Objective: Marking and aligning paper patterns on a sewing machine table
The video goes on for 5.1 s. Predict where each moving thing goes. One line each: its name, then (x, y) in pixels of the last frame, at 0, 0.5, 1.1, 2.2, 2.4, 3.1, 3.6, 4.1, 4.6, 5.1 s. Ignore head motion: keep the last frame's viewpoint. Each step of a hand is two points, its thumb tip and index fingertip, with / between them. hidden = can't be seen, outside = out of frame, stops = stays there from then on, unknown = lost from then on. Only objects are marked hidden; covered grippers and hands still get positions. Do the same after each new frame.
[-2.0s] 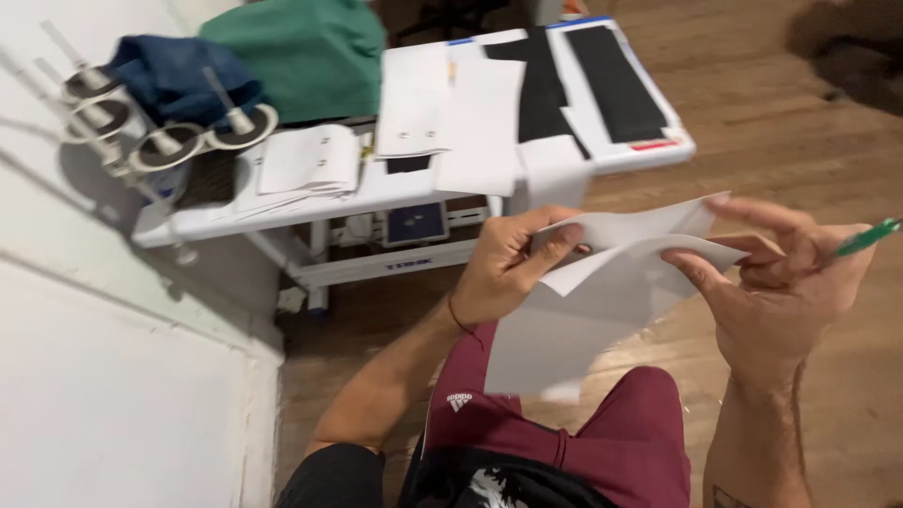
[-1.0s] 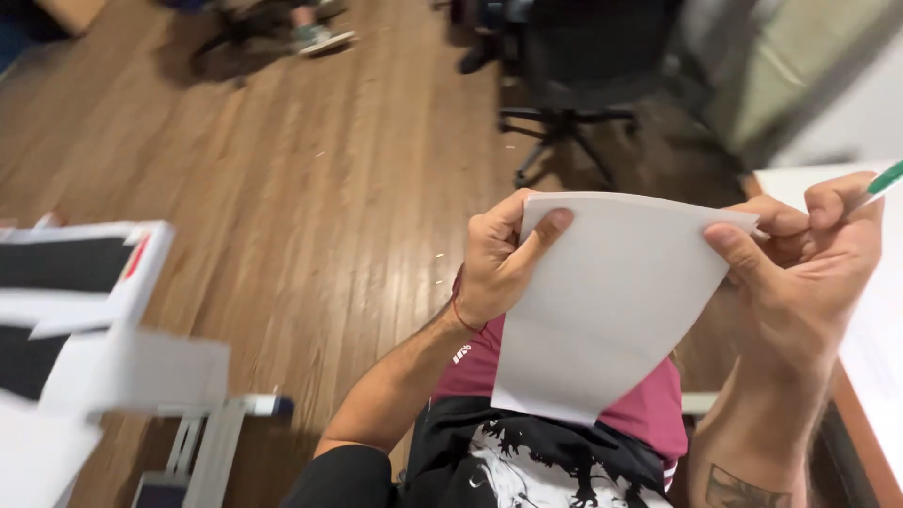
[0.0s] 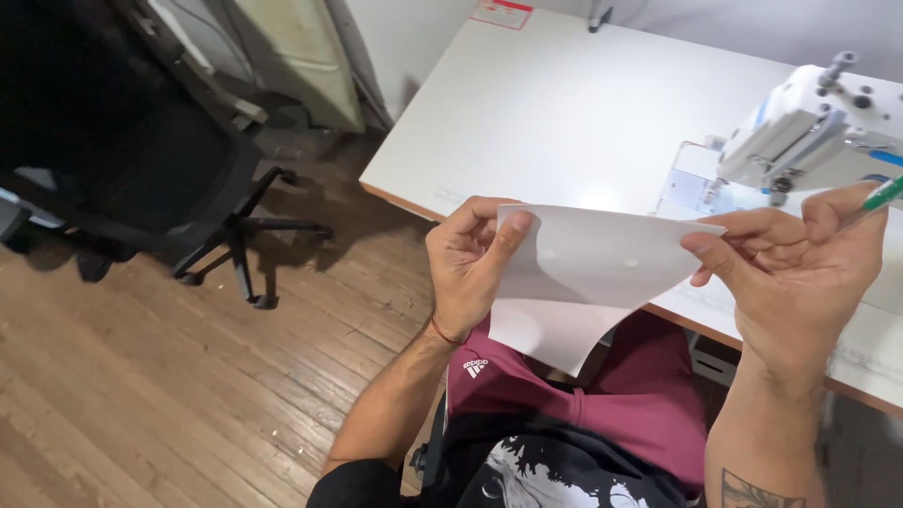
white pattern piece with metal eyelets: (586, 278) (614, 184) (589, 136) (580, 139) (593, 140) (614, 142) (618, 150) (621, 168) (615, 183) (620, 184)
green seam ripper: (878, 199) (853, 30) (681, 208) (684, 269) (793, 269) (837, 271) stops
left hand: (524, 219)/(524, 218) (590, 42)/(581, 67) (549, 227)/(561, 225) (597, 230)/(615, 165) (603, 237)/(626, 172) (625, 236)/(643, 178) (627, 246)/(649, 186) (673, 265)/(696, 222) (705, 174)/(742, 170) (671, 131)/(681, 135)
right hand: (694, 235)/(812, 213) (739, 92)/(827, 62) (640, 223)/(666, 226) (669, 281)/(683, 279) (789, 281)/(811, 295) (655, 279)/(651, 254) (648, 286)/(652, 266) (665, 277)/(660, 279) (673, 282)/(671, 283) (677, 277)/(673, 276)

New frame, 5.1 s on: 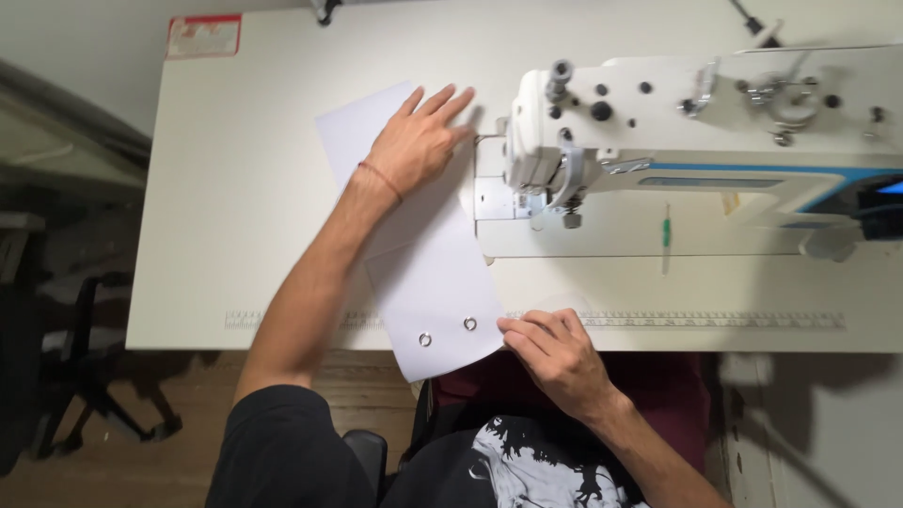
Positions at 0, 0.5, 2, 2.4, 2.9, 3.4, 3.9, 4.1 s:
white pattern piece with metal eyelets: (416, 237) (431, 227) (467, 185) stops
left hand: (451, 139)/(467, 133) (483, 236)/(470, 179) (510, 203)/(507, 152) (510, 203)/(516, 144) (504, 242)/(513, 188) stops
right hand: (508, 338)/(506, 335) (509, 352)/(510, 348) (528, 323)/(523, 320) (525, 332)/(533, 318) (528, 339)/(523, 327) stops

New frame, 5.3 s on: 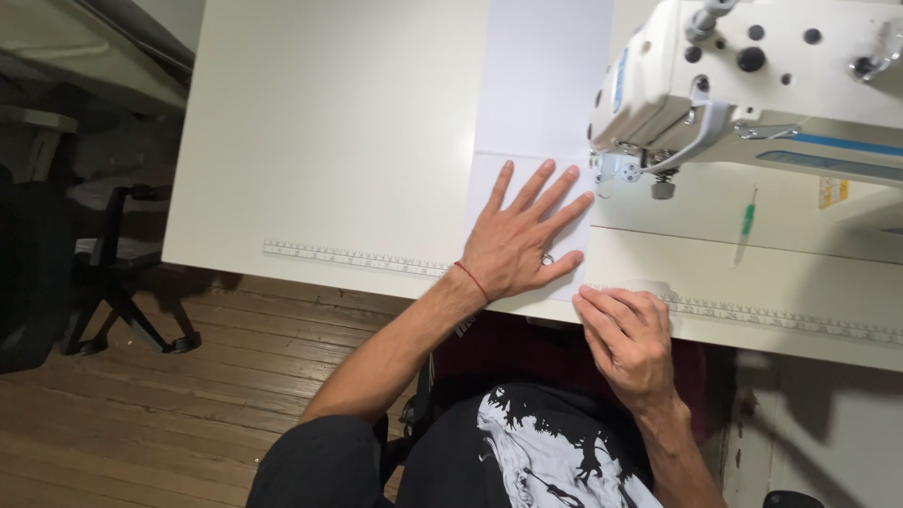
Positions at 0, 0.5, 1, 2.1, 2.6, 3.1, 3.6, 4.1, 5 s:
left hand: (582, 257)/(594, 195) (548, 218)/(557, 166) (519, 220)/(543, 163) (518, 221)/(540, 168) (519, 221)/(540, 168) (520, 222)/(539, 168) (522, 221)/(542, 167) (577, 238)/(594, 188) (572, 270)/(592, 186)
right hand: (581, 315)/(575, 302) (582, 313)/(575, 299) (587, 313)/(579, 295) (581, 312)/(574, 298) (582, 312)/(574, 299) (584, 312)/(575, 297) (585, 313)/(576, 298) (585, 314)/(577, 297) (764, 298)/(798, 278)

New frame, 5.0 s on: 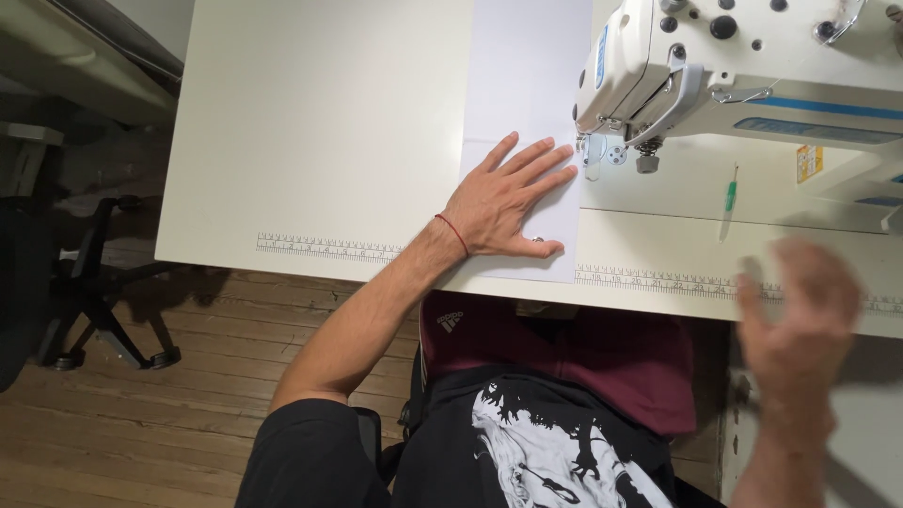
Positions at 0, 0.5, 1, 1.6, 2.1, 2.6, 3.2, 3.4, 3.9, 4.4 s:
white pattern piece with metal eyelets: (525, 120) (528, 116) (529, 117) (531, 121) (530, 120) (529, 114) (533, 106) (534, 104) (537, 91) (538, 78)
left hand: (562, 250)/(577, 167) (564, 251)/(579, 168) (565, 247)/(579, 162) (564, 248)/(581, 166) (563, 247)/(580, 165) (565, 245)/(582, 162) (558, 268)/(580, 162) (559, 264)/(582, 158) (560, 250)/(582, 143) (559, 234)/(583, 129)
right hand: (746, 267)/(777, 245) (798, 253)/(894, 221) (797, 250)/(887, 220) (809, 253)/(852, 227) (732, 256)/(760, 240) (577, 302)/(567, 273) (576, 301)/(568, 266) (577, 296)/(570, 260) (579, 281)/(572, 246) (582, 262)/(574, 228)

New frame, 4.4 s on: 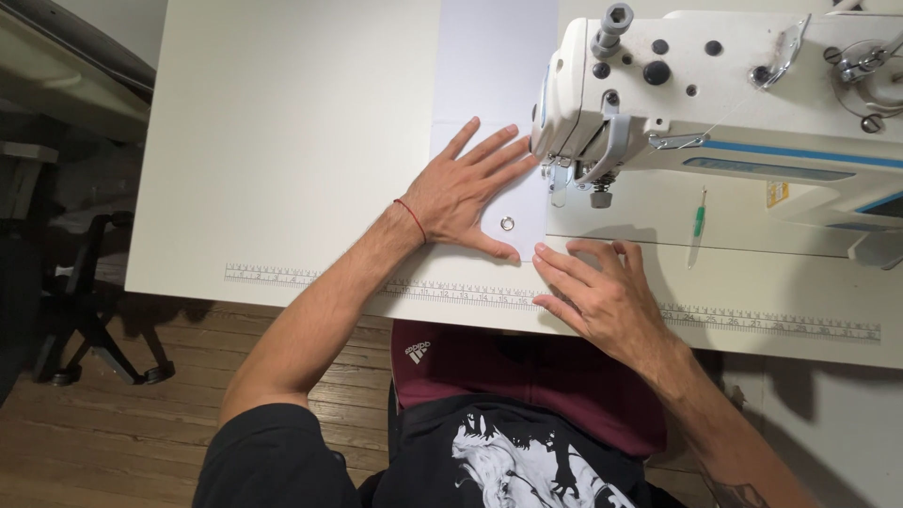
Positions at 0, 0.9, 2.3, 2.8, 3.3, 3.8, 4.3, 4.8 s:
white pattern piece with metal eyelets: (491, 110) (494, 91) (496, 71) (492, 68) (493, 52) (494, 53) (494, 47) (415, 71)
green seam ripper: (698, 224) (698, 224) (698, 224) (698, 224) (698, 224) (698, 224) (698, 224) (692, 260)
left hand: (518, 265)/(541, 158) (523, 238)/(545, 138) (532, 199)/(551, 126) (529, 184)/(554, 103) (530, 173)/(547, 102) (534, 170)/(545, 101) (532, 167)/(550, 113) (505, 182)/(502, 114)
right hand: (540, 294)/(532, 259) (542, 262)/(538, 232) (562, 262)/(566, 219) (770, 279)/(861, 248) (773, 276)/(871, 252) (780, 281)/(872, 256) (686, 287)/(701, 247) (705, 276)/(709, 255)

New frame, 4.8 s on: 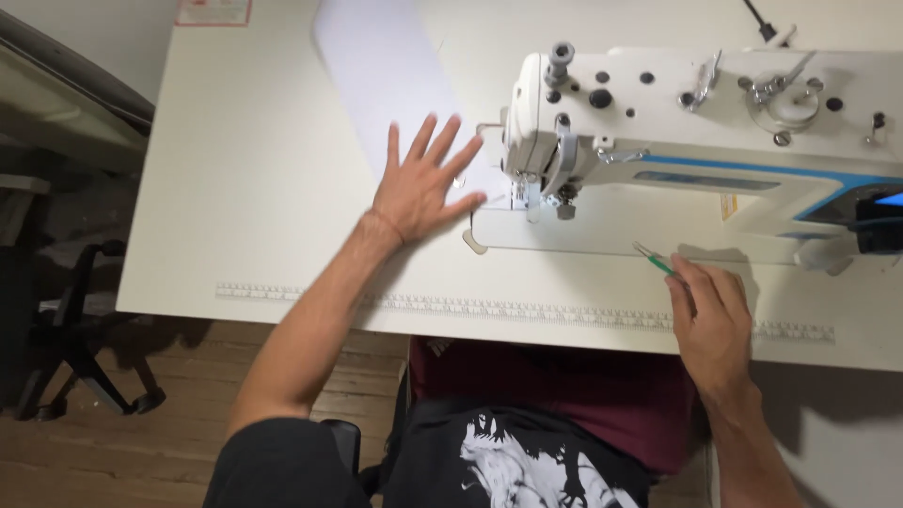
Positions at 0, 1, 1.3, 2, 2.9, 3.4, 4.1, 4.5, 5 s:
white pattern piece with metal eyelets: (402, 96) (273, 216) (272, 214) (271, 219) (274, 224) (278, 223) (295, 248) (282, 251) (286, 236)
green seam ripper: (660, 264) (451, 228) (449, 233) (444, 232) (441, 237) (434, 228) (359, 233) (338, 201) (337, 199)
left hand: (486, 195)/(482, 134) (395, 231)/(372, 218) (396, 230)/(372, 219) (397, 234)/(373, 220) (397, 234)/(376, 222) (401, 240)/(388, 226) (310, 196)/(308, 192) (286, 170)/(287, 167) (291, 199)/(292, 174)
right hand: (672, 277)/(673, 257) (454, 243)/(451, 219) (452, 247)/(447, 226) (449, 248)/(442, 228) (444, 249)/(435, 229) (436, 238)/(428, 220) (365, 245)/(355, 224) (340, 209)/(339, 200) (339, 209)/(339, 200)

